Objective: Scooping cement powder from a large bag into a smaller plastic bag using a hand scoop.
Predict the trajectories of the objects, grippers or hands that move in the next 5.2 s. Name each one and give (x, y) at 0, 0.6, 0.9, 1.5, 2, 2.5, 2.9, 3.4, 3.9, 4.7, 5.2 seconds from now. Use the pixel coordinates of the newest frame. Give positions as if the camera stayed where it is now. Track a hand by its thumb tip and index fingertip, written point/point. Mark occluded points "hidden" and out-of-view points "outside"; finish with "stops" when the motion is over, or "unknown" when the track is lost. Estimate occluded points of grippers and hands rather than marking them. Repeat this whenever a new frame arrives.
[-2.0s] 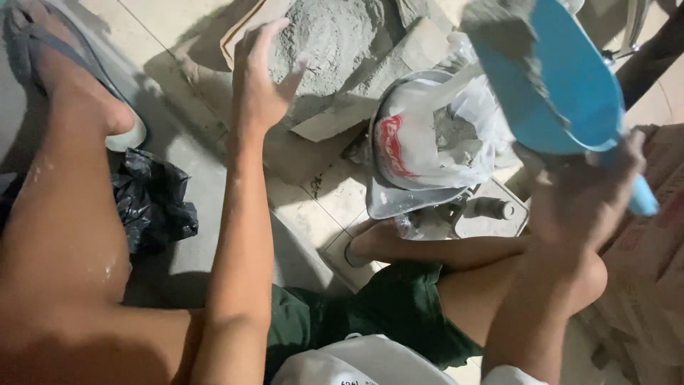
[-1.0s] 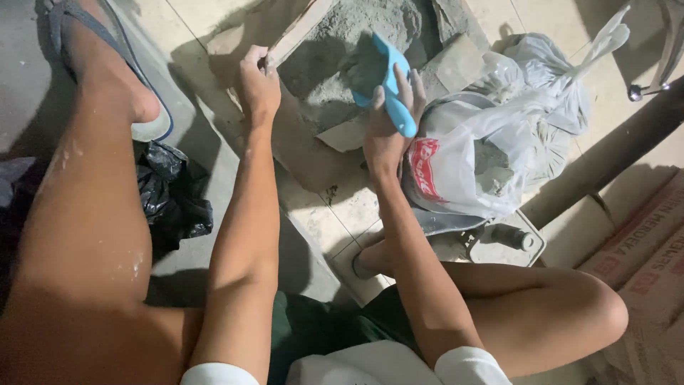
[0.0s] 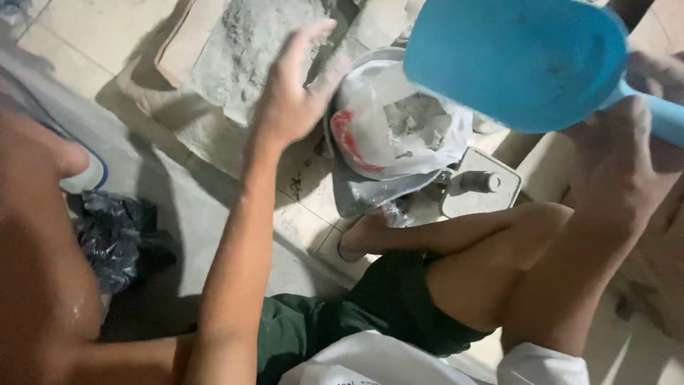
blue plastic hand scoop: (524, 62) (557, 119) (497, 120) (454, 117) (440, 109) (436, 106) (441, 111) (445, 113) (462, 106) (518, 88) (387, 23)
white plastic bag with red logo: (401, 120) (413, 130) (428, 110) (418, 106) (421, 107) (418, 108) (421, 107) (412, 109) (415, 110) (407, 120) (359, 124)
left hand: (344, 64)/(331, 23) (394, 73)/(392, 68) (406, 68)/(400, 68) (397, 67)/(392, 70) (406, 66)/(399, 67) (410, 71)/(408, 68) (399, 70)/(399, 62) (396, 69)/(396, 58) (390, 62)/(388, 56) (376, 67)/(376, 58) (202, 33)/(199, 20)
right hand: (626, 106)/(640, 66) (668, 161)/(665, 138) (493, 150)/(500, 135) (477, 123)/(479, 120) (463, 113)/(462, 112) (471, 106)/(466, 110) (482, 117)/(478, 119) (493, 123)/(489, 119) (523, 120)/(512, 115) (615, 130)/(590, 122) (473, 85)/(457, 48)

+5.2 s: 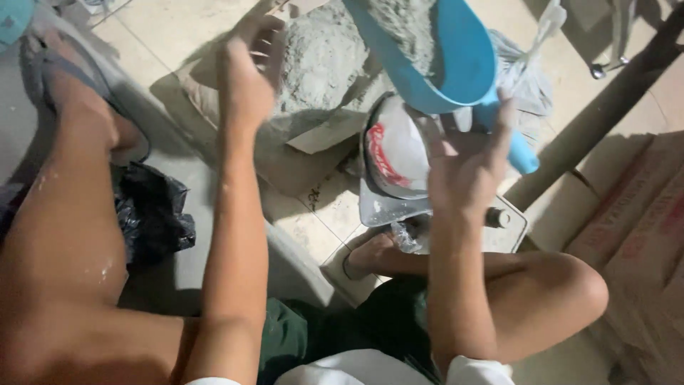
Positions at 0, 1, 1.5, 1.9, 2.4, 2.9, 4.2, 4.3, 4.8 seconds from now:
blue plastic hand scoop: (444, 56) (333, 78) (315, 83) (353, 70) (548, 121) (507, 154) (460, 136) (460, 136) (455, 145)
white plastic bag with red logo: (401, 148) (401, 148) (401, 148) (401, 148) (447, 146) (468, 124) (431, 125) (433, 123) (432, 130)
large open paper cement sack: (315, 75) (302, 78) (297, 79) (303, 79) (325, 64) stops
left hand: (284, 39)/(284, 28) (236, 82)/(238, 76) (232, 82)/(237, 83) (242, 71)/(244, 68) (430, 115)/(434, 62) (438, 82)/(448, 77) (389, 140)/(394, 102) (389, 137)/(395, 101) (390, 145)/(399, 103)
right hand: (510, 114)/(496, 86) (345, 96)/(350, 95) (307, 100)/(307, 88) (352, 106)/(355, 73) (654, 171)/(657, 138) (507, 195)/(515, 179) (485, 141)/(486, 142) (483, 142)/(483, 143) (489, 152)/(479, 141)

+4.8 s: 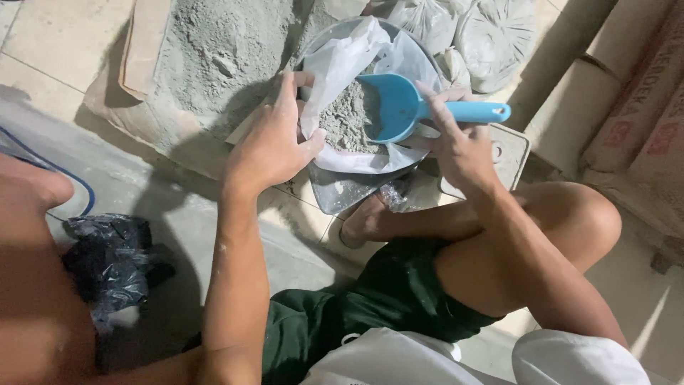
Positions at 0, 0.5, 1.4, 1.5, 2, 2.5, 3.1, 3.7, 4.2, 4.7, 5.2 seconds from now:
blue plastic hand scoop: (395, 107) (388, 102) (409, 114) (418, 108) (449, 91) (494, 51) (373, 18) (233, 8) (257, 16) outside outside
left hand: (314, 136)/(306, 84) (307, 135)/(305, 81) (306, 127)/(302, 79) (303, 124)/(301, 82) (311, 106)/(305, 75) (253, 87)/(259, 69) (283, 150)/(275, 133) (258, 147)/(245, 122) (252, 142)/(245, 122) (249, 139)/(242, 130) (245, 133)/(234, 120)
right hand: (435, 105)/(423, 92) (404, 97)/(402, 74) (449, 114)/(436, 93) (461, 110)/(445, 96) (509, 93)/(488, 88) (578, 67)/(544, 51) (435, 42)/outside (268, 15)/(265, 5) (270, 8)/outside outside outside

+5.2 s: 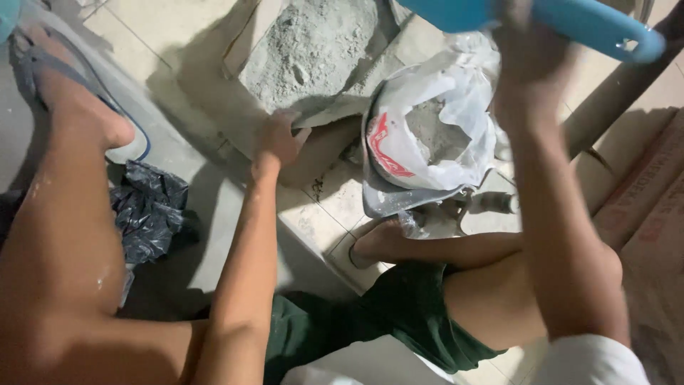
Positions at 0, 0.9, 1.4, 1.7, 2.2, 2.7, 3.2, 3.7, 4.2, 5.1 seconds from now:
blue plastic hand scoop: (481, 11) (512, 134) (469, 137) (482, 137) (480, 124) (453, 138) (475, 133) (519, 129) (595, 88) (442, 1)
large open paper cement sack: (305, 59) (352, 64) (352, 64) (352, 64) (352, 64) (352, 64) (352, 64) (316, 66) (308, 62) (299, 63)
left hand: (306, 129)/(299, 116) (418, 97)/(420, 93) (421, 94)/(429, 83) (422, 97)/(431, 81) (442, 102)/(449, 93) (441, 104)/(449, 91) (377, 98)/(367, 73) (328, 154)/(325, 128) (314, 136)/(317, 124) (318, 131)/(322, 123)
right hand: (505, 9)/(512, 15) (494, 163)/(499, 137) (457, 167)/(462, 142) (488, 163)/(492, 133) (466, 152)/(469, 128) (461, 149)/(468, 122) (516, 141)/(510, 121) (579, 140)/(560, 131) (676, 108)/(640, 89) outside

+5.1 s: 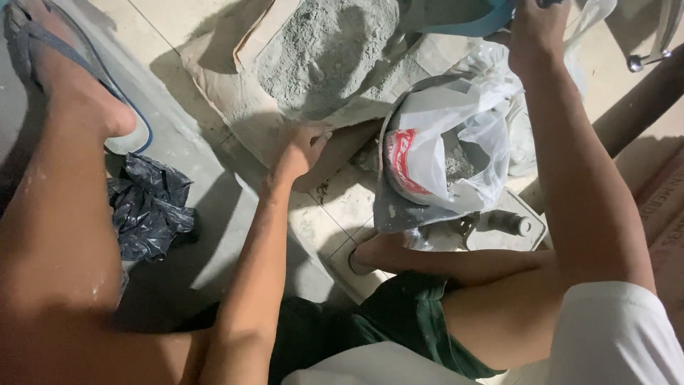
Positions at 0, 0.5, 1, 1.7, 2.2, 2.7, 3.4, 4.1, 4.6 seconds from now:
blue plastic hand scoop: (470, 16) (441, 16) (591, 53) (531, 185) (491, 181) (479, 169) (535, 181) (507, 127) (369, 96)
white plastic bag with red logo: (449, 144) (449, 144) (449, 144) (452, 155) (466, 158) (469, 159) (459, 173) stops
large open paper cement sack: (315, 64) (321, 65) (334, 67) (334, 77) (334, 77) (334, 77) (334, 77) (316, 82) (310, 86)
left hand: (327, 136)/(331, 127) (330, 125)/(329, 123) (329, 137)/(330, 129) (463, 171)/(433, 111) (458, 146)/(461, 140) (455, 152)/(455, 149) (344, 182)/(328, 140) (322, 148)/(320, 144) (315, 152)/(318, 144)
right hand: outside (567, 54)/(567, 43) (672, 179)/(678, 158) (517, 209)/(526, 185) (514, 189)/(519, 169) (508, 180)/(507, 164) (590, 219)/(577, 187) (566, 196)/(544, 145) (384, 113)/(401, 88)

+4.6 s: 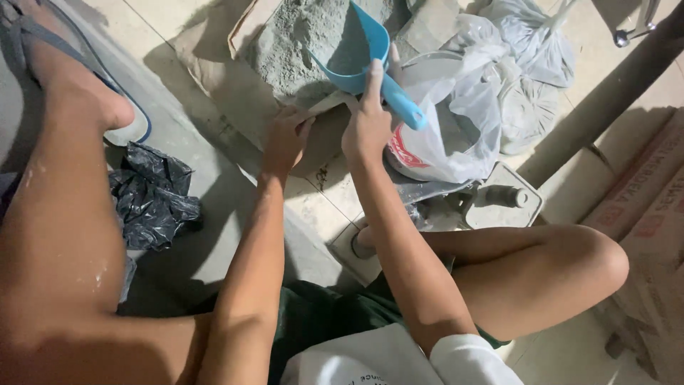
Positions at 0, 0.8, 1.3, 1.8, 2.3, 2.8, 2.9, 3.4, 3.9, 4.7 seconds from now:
blue plastic hand scoop: (361, 56) (357, 41) (602, 112) (508, 124) (467, 125) (508, 132) (494, 137) (472, 135) (478, 137) (543, 137)
white plastic bag with red logo: (444, 120) (444, 120) (444, 120) (484, 118) (479, 112) (490, 117) (485, 117) (478, 121) (478, 119) (487, 127)
large open paper cement sack: (305, 56) (299, 57) (324, 45) stops
left hand: (311, 122)/(314, 115) (316, 123)/(316, 115) (403, 104)/(397, 73) (448, 103)/(449, 105) (448, 98)/(445, 106) (450, 106)/(454, 102) (449, 107)/(453, 101) (446, 115)/(455, 110) (447, 110)/(451, 107) (454, 100)/(459, 87)
right hand: (376, 70)/(392, 49) (339, 65)/(339, 20) outside (490, 150)/(497, 126) (463, 160)/(462, 142) (499, 159)/(500, 134) (487, 170)/(487, 143) (489, 137)/(490, 120) (512, 145)/(505, 131) (595, 171)/(582, 144)

